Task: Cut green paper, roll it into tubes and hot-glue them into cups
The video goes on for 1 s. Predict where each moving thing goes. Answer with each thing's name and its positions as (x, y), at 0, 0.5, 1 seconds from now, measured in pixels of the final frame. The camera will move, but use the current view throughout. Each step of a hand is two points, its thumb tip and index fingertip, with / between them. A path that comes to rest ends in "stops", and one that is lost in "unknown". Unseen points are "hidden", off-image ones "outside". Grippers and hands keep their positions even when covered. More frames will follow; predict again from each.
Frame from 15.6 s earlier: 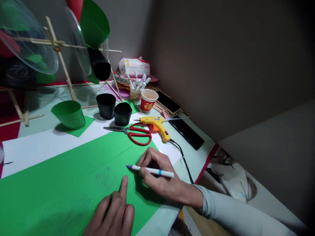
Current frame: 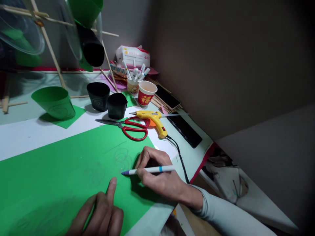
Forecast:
white marker with purple tip: (149, 170) (160, 148) (163, 162)
right hand: (139, 171)/(146, 172) (158, 136)/(160, 150) (160, 160)/(159, 161)

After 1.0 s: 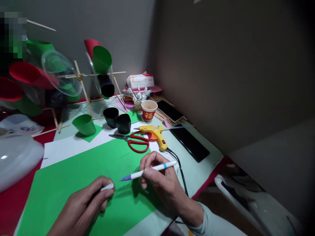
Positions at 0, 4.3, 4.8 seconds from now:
green paper strip: (94, 180) (84, 194) (91, 148)
right hand: (143, 170)/(147, 172) (126, 158)/(127, 157) (122, 147)/(133, 146)

